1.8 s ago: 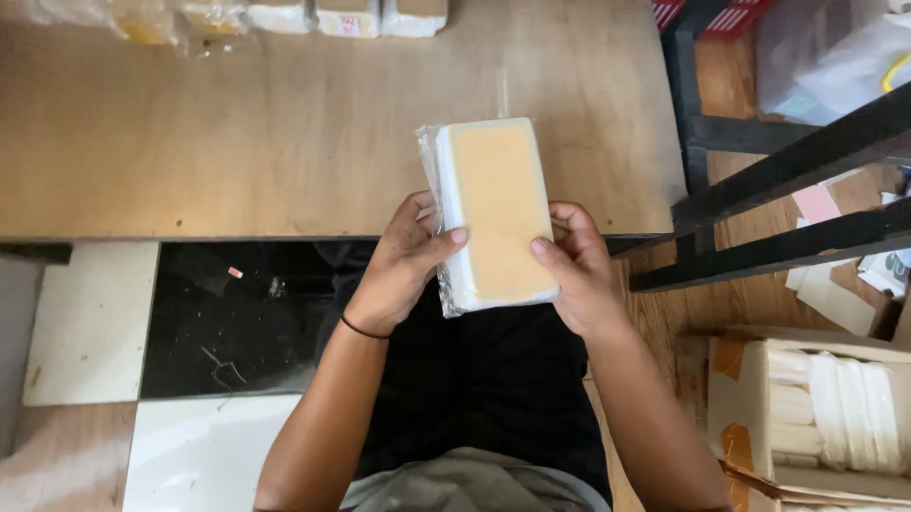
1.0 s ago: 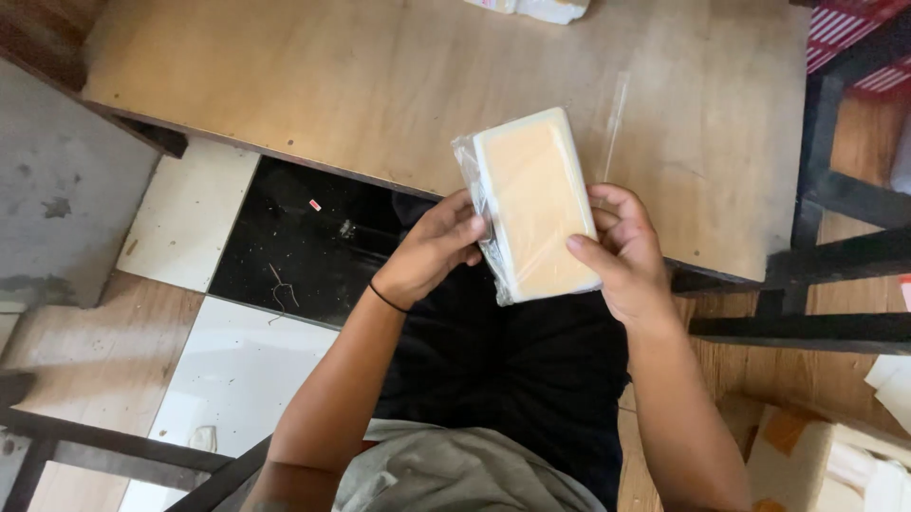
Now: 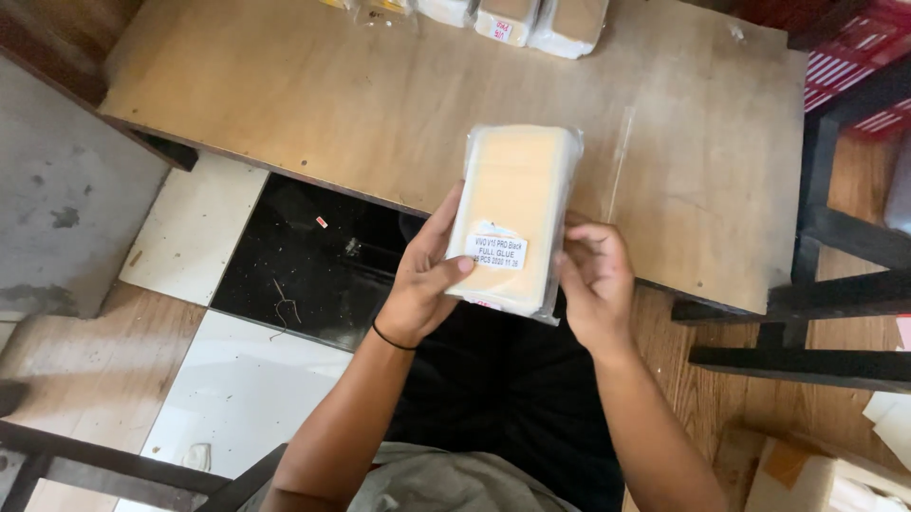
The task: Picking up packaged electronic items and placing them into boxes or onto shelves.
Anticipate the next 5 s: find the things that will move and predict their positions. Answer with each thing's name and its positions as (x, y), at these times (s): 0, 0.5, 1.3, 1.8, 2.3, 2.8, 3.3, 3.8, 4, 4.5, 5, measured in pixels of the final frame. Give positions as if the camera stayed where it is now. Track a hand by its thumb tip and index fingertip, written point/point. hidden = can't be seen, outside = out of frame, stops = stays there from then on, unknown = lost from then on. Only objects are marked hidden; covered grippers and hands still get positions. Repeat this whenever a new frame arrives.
wrapped yellow screen protector pack with FULL GLUE label: (515, 220) (519, 192) (499, 192) (474, 260) (478, 221) (453, 195) (452, 108) outside outside outside outside
left hand: (467, 268)/(457, 188) (480, 256)/(447, 167) (453, 189)/(464, 165) (401, 216)/(477, 231) (437, 244)/(433, 162) (417, 218)/(393, 156) (418, 168)/(406, 141) (373, 3)/outside outside outside outside
right hand: (555, 252)/(568, 236) (550, 263)/(563, 225) (539, 247)/(553, 208) (537, 262)/(529, 229) (524, 219)/(540, 201) (480, 249)/(492, 209) (473, 159)/(491, 134) (426, 5)/outside outside outside outside

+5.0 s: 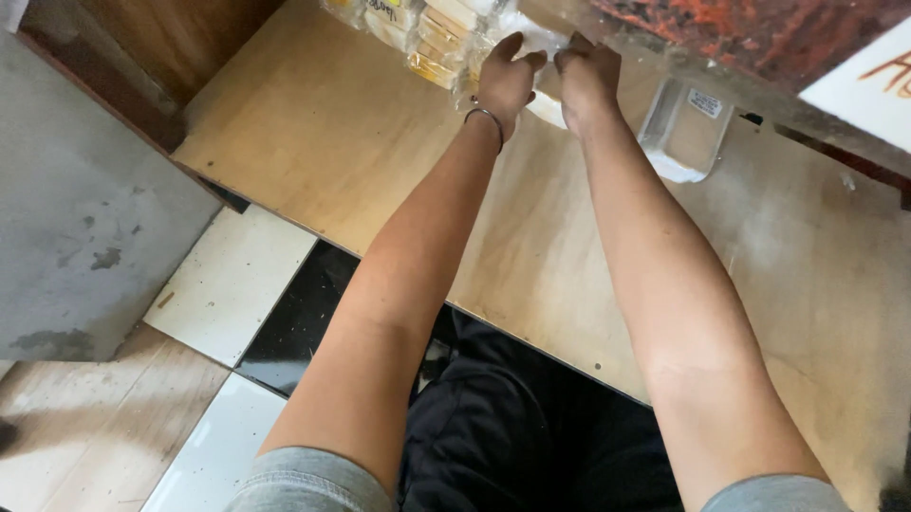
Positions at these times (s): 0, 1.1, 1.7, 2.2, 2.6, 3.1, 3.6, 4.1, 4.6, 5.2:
wrapped yellow screen protector pack with FULL GLUE label: (541, 20) (522, 33) (522, 33) (522, 33) (522, 33) hidden hidden hidden hidden hidden
left hand: (539, 58)/(521, 37) (603, 182)/(585, 154) (692, 413)/(693, 345) outside/(803, 446) outside/(860, 504) outside outside outside outside outside
right hand: (564, 61)/(567, 57) (612, 207)/(630, 185) (761, 468)/(794, 436) outside outside outside outside outside outside outside

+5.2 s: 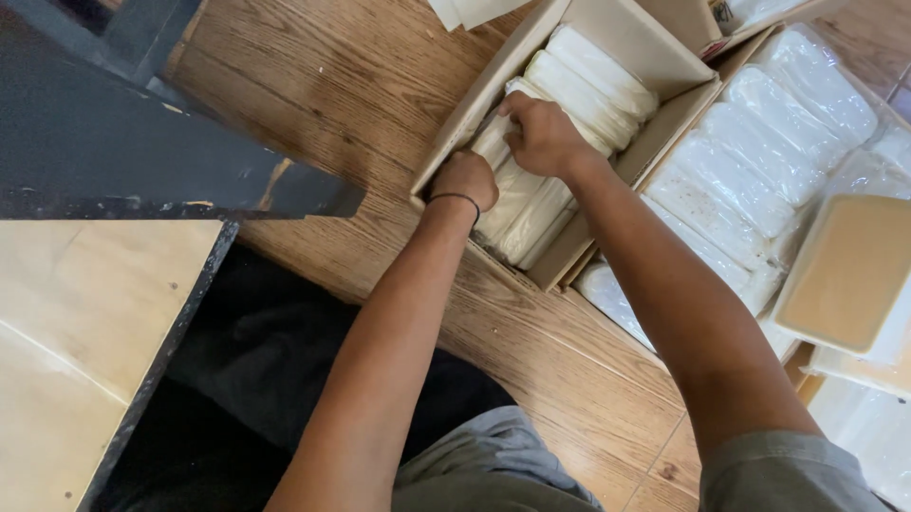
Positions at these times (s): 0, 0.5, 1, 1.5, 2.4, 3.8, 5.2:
peach screen protector pack in loose bag with large label: (487, 145) (489, 147) (522, 140) (366, 370) outside outside outside
left hand: (481, 183)/(469, 176) (478, 166)/(476, 173) (495, 191)/(469, 151) (326, 451)/(300, 404) outside outside outside
right hand: (521, 138)/(506, 116) (519, 144)/(508, 122) (566, 92)/(574, 72) (443, 379)/(435, 324) outside outside outside

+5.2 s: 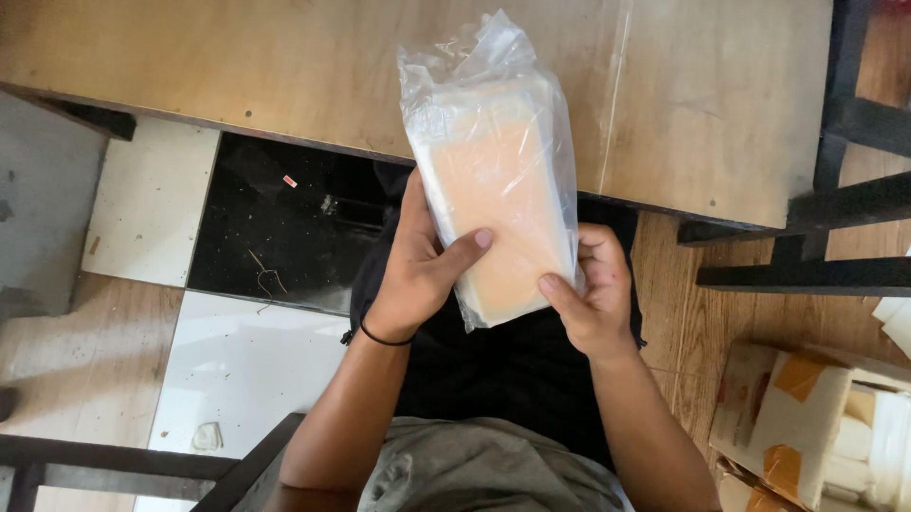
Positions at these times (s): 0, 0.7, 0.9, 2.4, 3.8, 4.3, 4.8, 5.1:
peach screen protector pack in loose bag with large label: (495, 192) (500, 171) (543, 213) (480, 138) outside outside hidden hidden
left hand: (476, 233)/(443, 151) (498, 206)/(462, 154) (523, 262)/(489, 190) (494, 208)/(434, 116) outside unknown
right hand: (543, 281)/(562, 235) (566, 254)/(578, 228) (581, 231)/(574, 227) (510, 225)/(528, 173) outside outside outside outside

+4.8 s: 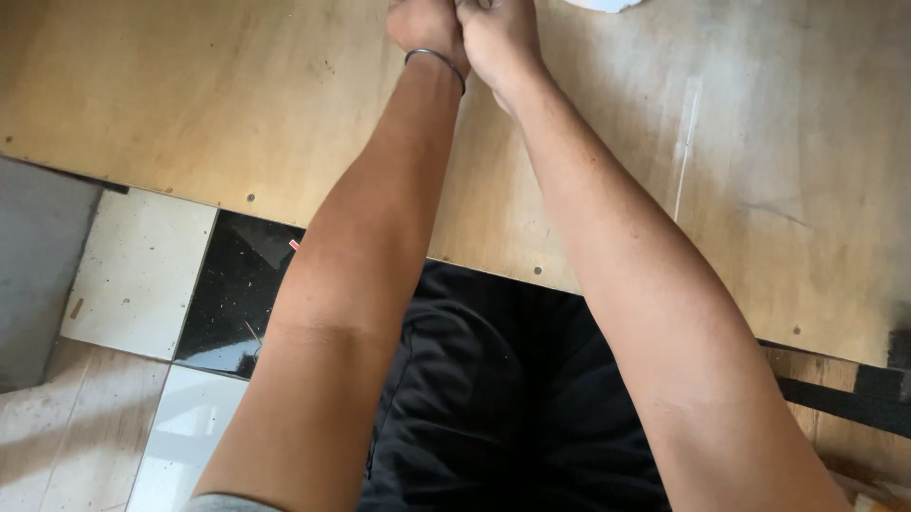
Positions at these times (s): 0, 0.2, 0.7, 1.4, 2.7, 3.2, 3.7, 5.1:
right hand: (467, 2)/outside (471, 5)/(465, 13) (464, 24)/(456, 15) (496, 66)/(504, 21) (721, 495)/(764, 426) outside/(826, 511) outside (898, 503)/outside

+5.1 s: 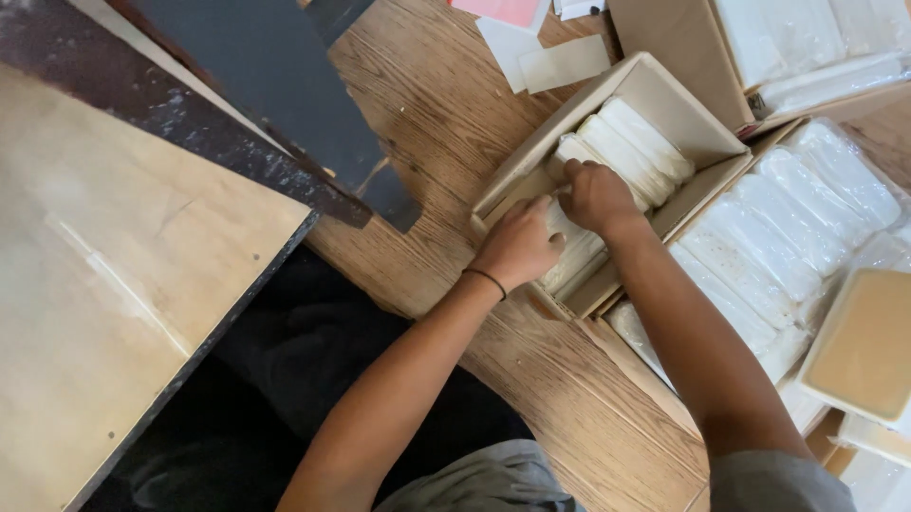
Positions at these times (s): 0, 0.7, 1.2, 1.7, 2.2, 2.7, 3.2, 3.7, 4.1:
wrapped peach screen protector pack with small white sticker: (561, 219) (563, 210) (558, 200) (558, 205) (556, 202) (552, 201) (598, 162) (414, 297) (230, 410)
left hand: (558, 241)/(548, 212) (549, 224)/(538, 211) (543, 218)/(534, 209) (555, 231)/(534, 209) (556, 225)/(535, 209) (553, 228)/(532, 209) (584, 217)/(545, 162) (396, 355)/(365, 292) (235, 463)/(211, 399)
right hand: (560, 197)/(570, 181) (581, 180)/(576, 175) (578, 191)/(565, 178) (581, 194)/(566, 184) (577, 193)/(567, 181) (572, 191)/(559, 180) (644, 140)/(648, 126) (471, 314)/(476, 268) (291, 421)/(303, 345)

